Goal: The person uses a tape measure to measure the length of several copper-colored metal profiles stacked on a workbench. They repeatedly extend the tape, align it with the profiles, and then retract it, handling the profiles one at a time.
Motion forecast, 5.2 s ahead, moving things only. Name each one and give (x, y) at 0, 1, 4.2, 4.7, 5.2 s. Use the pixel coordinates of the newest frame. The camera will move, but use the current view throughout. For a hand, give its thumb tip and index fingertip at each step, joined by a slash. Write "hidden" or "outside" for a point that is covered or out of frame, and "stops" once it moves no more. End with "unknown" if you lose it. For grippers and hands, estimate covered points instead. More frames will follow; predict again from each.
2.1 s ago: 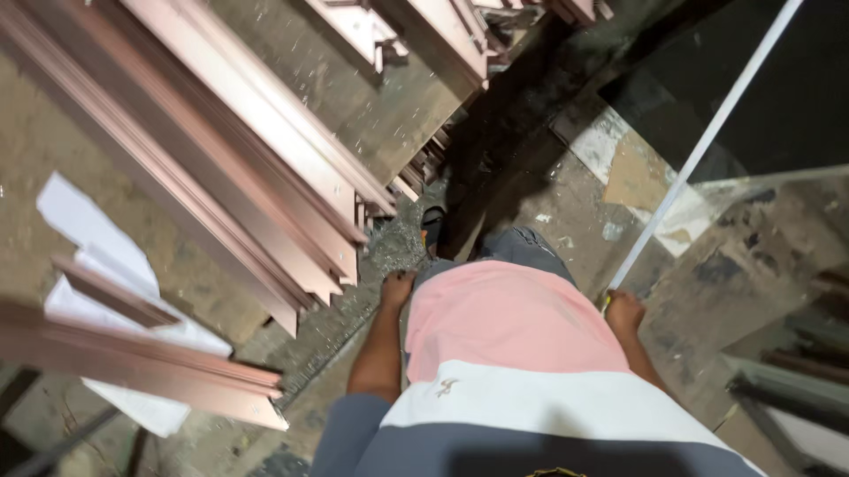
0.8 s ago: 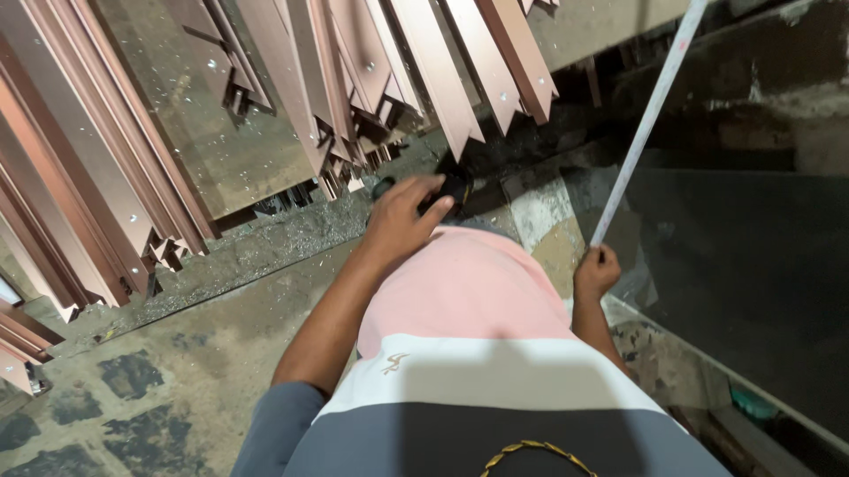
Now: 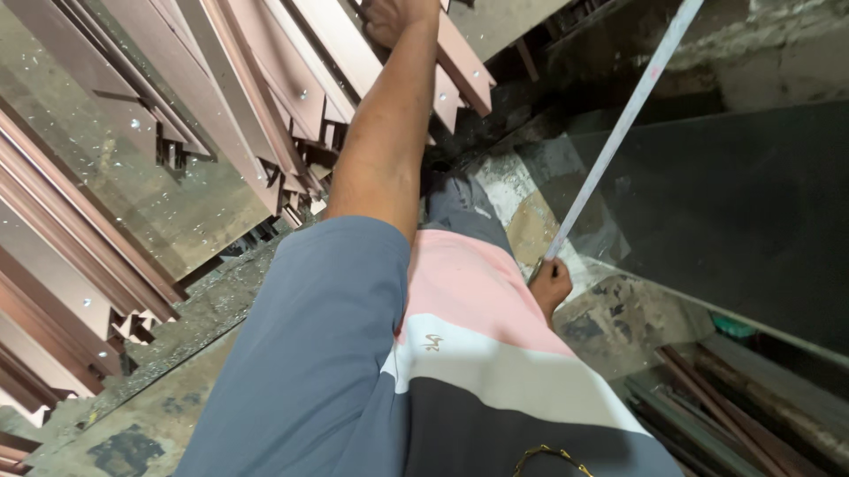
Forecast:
tape measure: (616, 143) (542, 18) (477, 150) (502, 151) (540, 113)
copper-colored mitred profile: (463, 61) outside hidden hidden (484, 68)
right hand: (551, 251)/(547, 252) (602, 173)/(598, 171) (582, 225)/(578, 225) (578, 221)/(577, 218) (590, 208)/(591, 203)

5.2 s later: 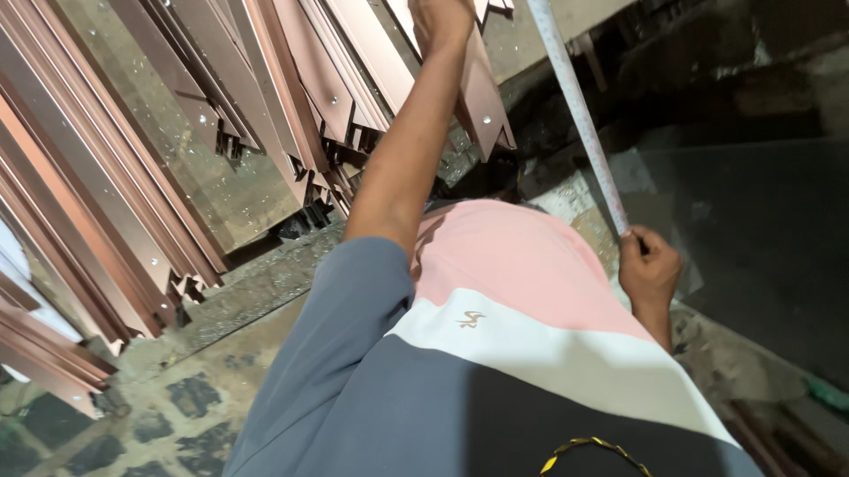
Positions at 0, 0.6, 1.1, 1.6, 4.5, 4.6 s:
tape measure: (584, 127) (643, 93) (647, 138) (621, 94) (526, 179) (521, 173)
copper-colored mitred profile: (480, 87) (526, 43) (552, 42) stops
copper-colored mitred profile: (428, 139) (428, 139) (428, 139) hidden hidden (454, 114)
right hand: (628, 233)/(631, 228) (652, 244)/(656, 239) (653, 253)/(651, 251) (640, 243)/(641, 238) (595, 256)/(597, 257) (595, 255)/(597, 255)

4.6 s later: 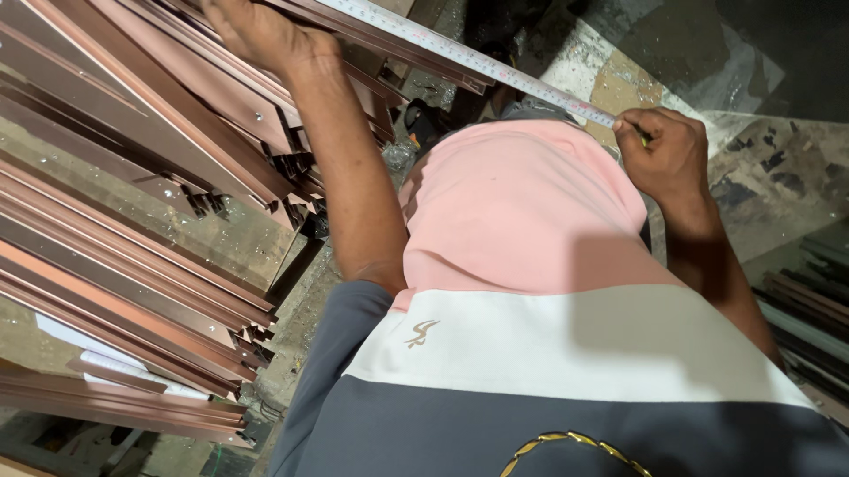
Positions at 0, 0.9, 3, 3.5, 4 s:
tape measure: (497, 70) outside outside outside outside
copper-colored mitred profile: (391, 46) hidden outside stops
copper-colored mitred profile: (284, 35) (284, 35) hidden hidden (420, 37)
right hand: (620, 122)/(623, 121) (683, 38)/(686, 30) outside outside outside

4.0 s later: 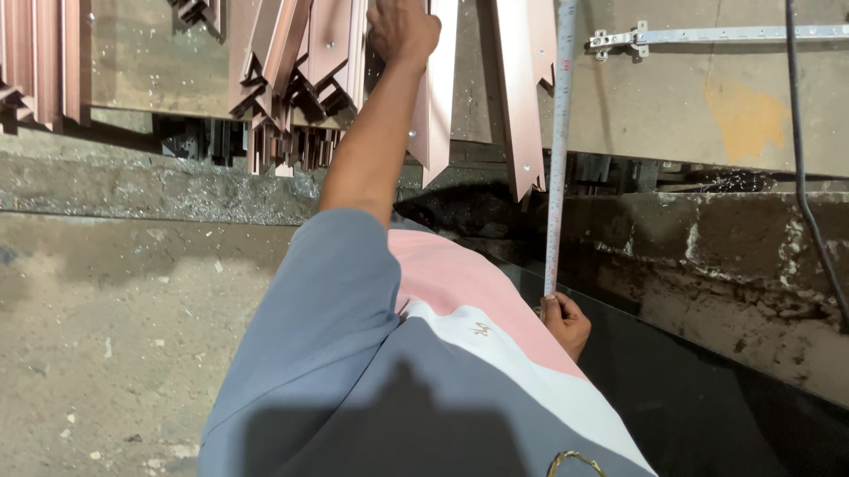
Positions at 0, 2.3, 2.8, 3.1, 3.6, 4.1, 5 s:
tape measure: (557, 162) (480, 234) (474, 213) (504, 205) (532, 172) (553, 163) (570, 73)
copper-colored mitred profile: (361, 53) hidden hidden hidden (432, 97) (439, 94) (440, 42)
right hand: (549, 297)/(545, 294) (512, 302)/(513, 301) (515, 301)/(516, 300) (527, 297)/(529, 295) (538, 288)/(538, 285) (547, 293)/(547, 290) (541, 245)/(538, 241)

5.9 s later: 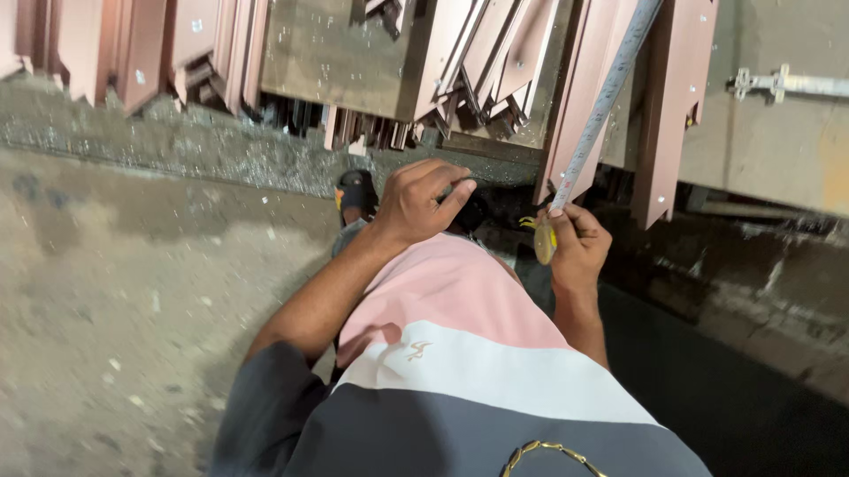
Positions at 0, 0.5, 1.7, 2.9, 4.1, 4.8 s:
tape measure: (597, 122) (616, 169) (743, 8) (532, 17) outside outside
left hand: (471, 182)/(463, 173) (541, 15)/outside outside (361, 4)/outside (360, 3)/outside (358, 1)/outside
right hand: (556, 213)/(548, 207) (507, 265)/(505, 258) (642, 167)/(637, 160) (488, 156)/(486, 155) (453, 154)/(455, 153) (453, 157)/(454, 156)

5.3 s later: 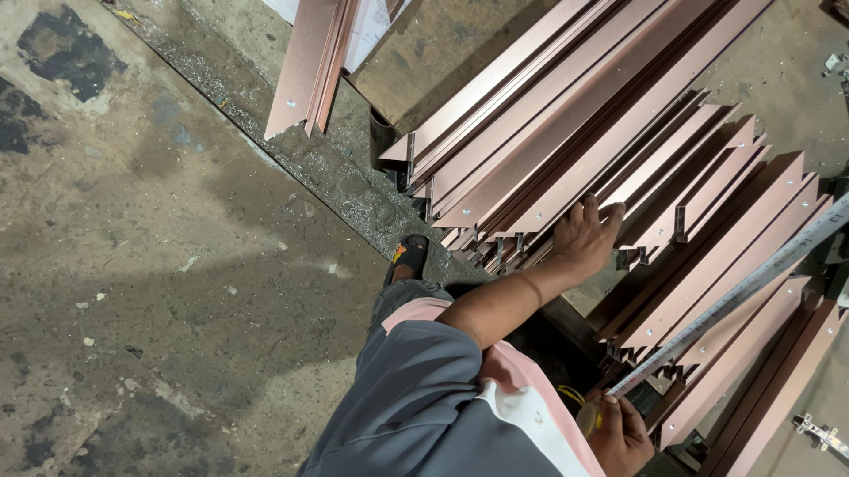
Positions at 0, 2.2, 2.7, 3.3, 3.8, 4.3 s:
tape measure: (719, 307) (761, 289) (753, 286) (741, 277) (735, 279) (726, 278)

